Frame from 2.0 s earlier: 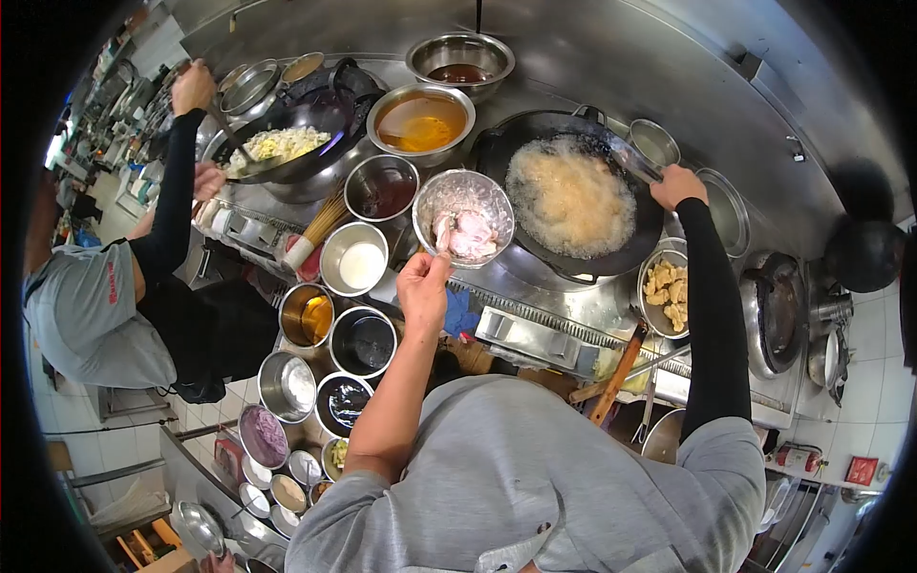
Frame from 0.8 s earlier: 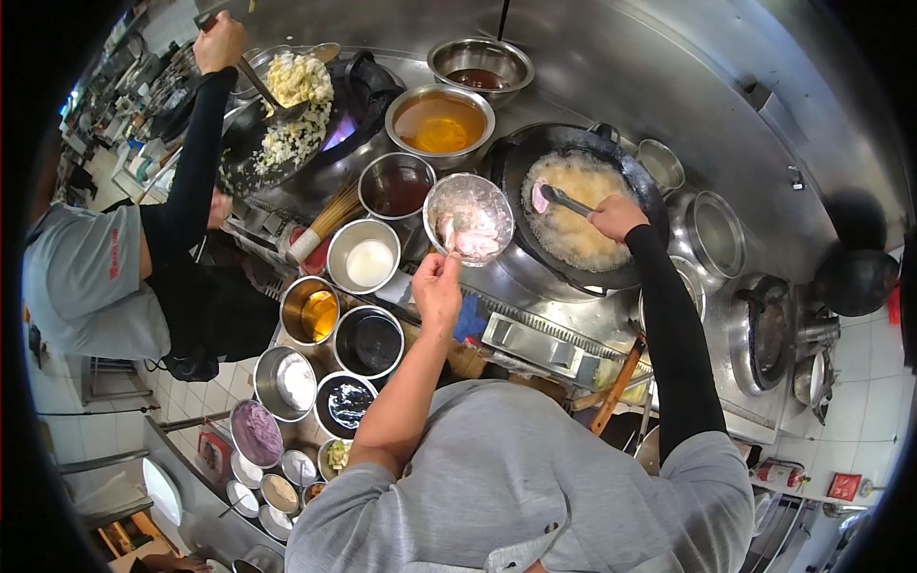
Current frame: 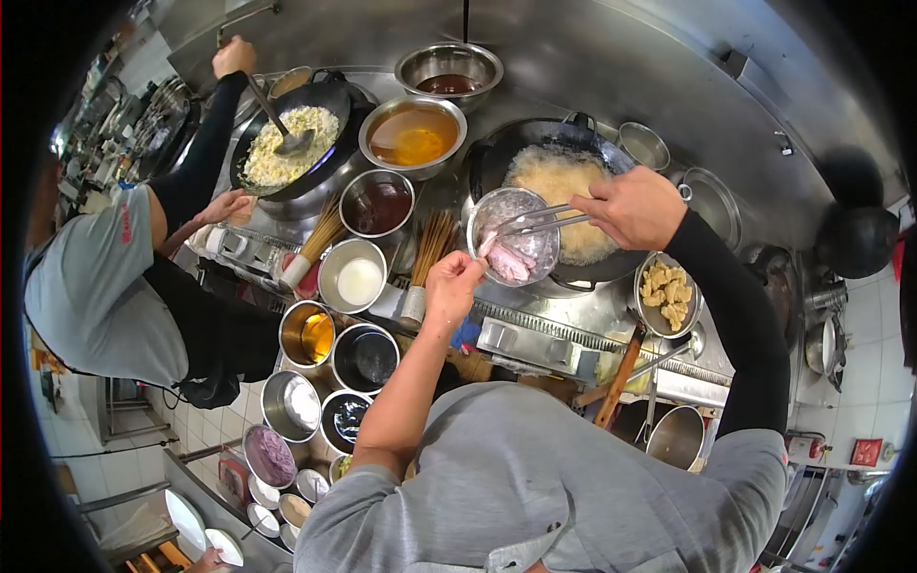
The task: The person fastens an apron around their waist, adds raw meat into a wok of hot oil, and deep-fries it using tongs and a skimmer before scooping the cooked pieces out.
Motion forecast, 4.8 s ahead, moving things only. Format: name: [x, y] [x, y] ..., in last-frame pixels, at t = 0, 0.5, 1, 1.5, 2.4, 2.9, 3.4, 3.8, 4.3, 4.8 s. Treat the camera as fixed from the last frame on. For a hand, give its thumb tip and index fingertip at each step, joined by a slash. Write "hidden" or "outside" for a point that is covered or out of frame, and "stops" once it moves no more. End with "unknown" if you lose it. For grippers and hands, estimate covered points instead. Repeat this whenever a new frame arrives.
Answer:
small steel bowl: [513, 236] [498, 231] [478, 238] [458, 238] [496, 217] [511, 216] [488, 230] [481, 235] [504, 225] [463, 227]
metal tongs: [542, 219] [647, 182] [621, 172] [586, 139] [559, 235] [596, 212] [657, 179] [637, 188] [559, 241] [576, 173]
raw meat piece: [490, 244] [603, 172] [601, 170] [567, 149] [567, 149] [567, 149] [567, 149] [567, 149] [567, 149] hidden
raw meat piece: hidden hidden hidden [461, 264] [500, 242] [527, 222] [618, 173] [619, 189] hidden hidden
raw meat piece: hidden hidden hidden hidden hidden hidden hidden hidden [510, 245] [538, 160]
left hand: [482, 259]/[478, 273] [470, 258]/[467, 272] [448, 272]/[447, 286] [433, 274]/[432, 288] [478, 257]/[478, 270] [489, 252]/[487, 268] [464, 265]/[463, 280] [454, 270]/[453, 284] [480, 263]/[478, 278] [454, 264]/[456, 280]
right hand: [604, 223]/[580, 199] [690, 207]/[684, 189] [648, 184]/[652, 178] [613, 155]/[616, 144] [614, 245]/[607, 233] [660, 229]/[648, 207] [688, 199]/[687, 190] [662, 207]/[667, 204] [614, 252]/[610, 228] [620, 193]/[628, 186]

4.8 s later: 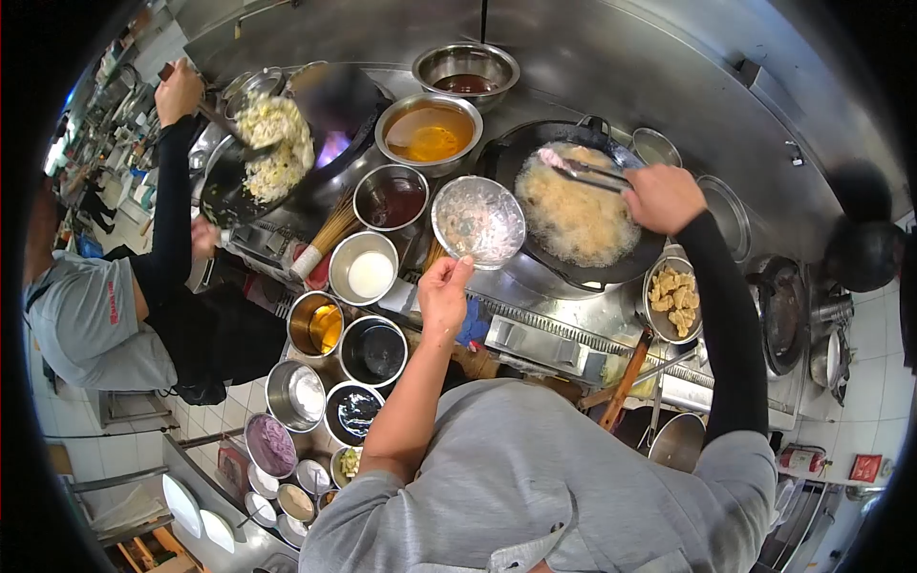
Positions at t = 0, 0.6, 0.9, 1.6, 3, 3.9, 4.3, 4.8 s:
small steel bowl: [477, 222] [432, 247] [391, 222] [437, 240] outside outside stops
metal tongs: [590, 173] [573, 151] [543, 162] hidden hidden hidden hidden hidden
wire mesh skimmer: [673, 299] [673, 299] [673, 299] [673, 299] [673, 299] [673, 299] [736, 360] [743, 339]
batch of golden fried meat pieces: [675, 298] [675, 298] [675, 298] [675, 298] [675, 298] [675, 298] [683, 304] [701, 308]
white cloth: hidden hidden hidden hidden hidden [587, 470] [564, 397] [549, 379]
raw meat piece: [553, 159] [611, 190] hidden hidden hidden hidden hidden hidden
left hand: [467, 259]/[468, 275] [419, 286]/[423, 299] [376, 274]/[380, 285] [400, 280]/[399, 292] outside outside [528, 391]/[523, 393] [520, 365]/[518, 369]
right hand: [633, 194]/[641, 188] [594, 157]/[602, 178] [577, 201]/[578, 220] [446, 312]/[484, 298] outside outside/[563, 571] [666, 448]/[655, 444] [669, 410]/[664, 411]

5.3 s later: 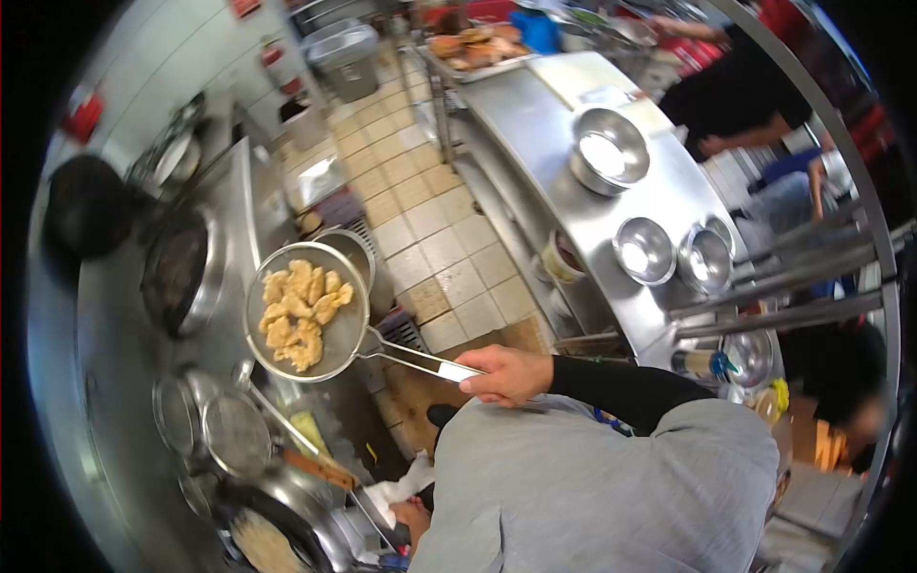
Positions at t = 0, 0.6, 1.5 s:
wire mesh skimmer: [305, 311] [572, 127] [408, 120]
batch of golden fried meat pieces: [302, 311] [631, 122] [607, 148]
white cloth: [397, 490] [418, 478] [402, 497]
left hand: [388, 500]/[402, 495] [396, 479]/[406, 475] [419, 490]/[428, 492]
right hand: [464, 388]/[455, 387] [651, 259]/[630, 250] [518, 258]/[495, 253]

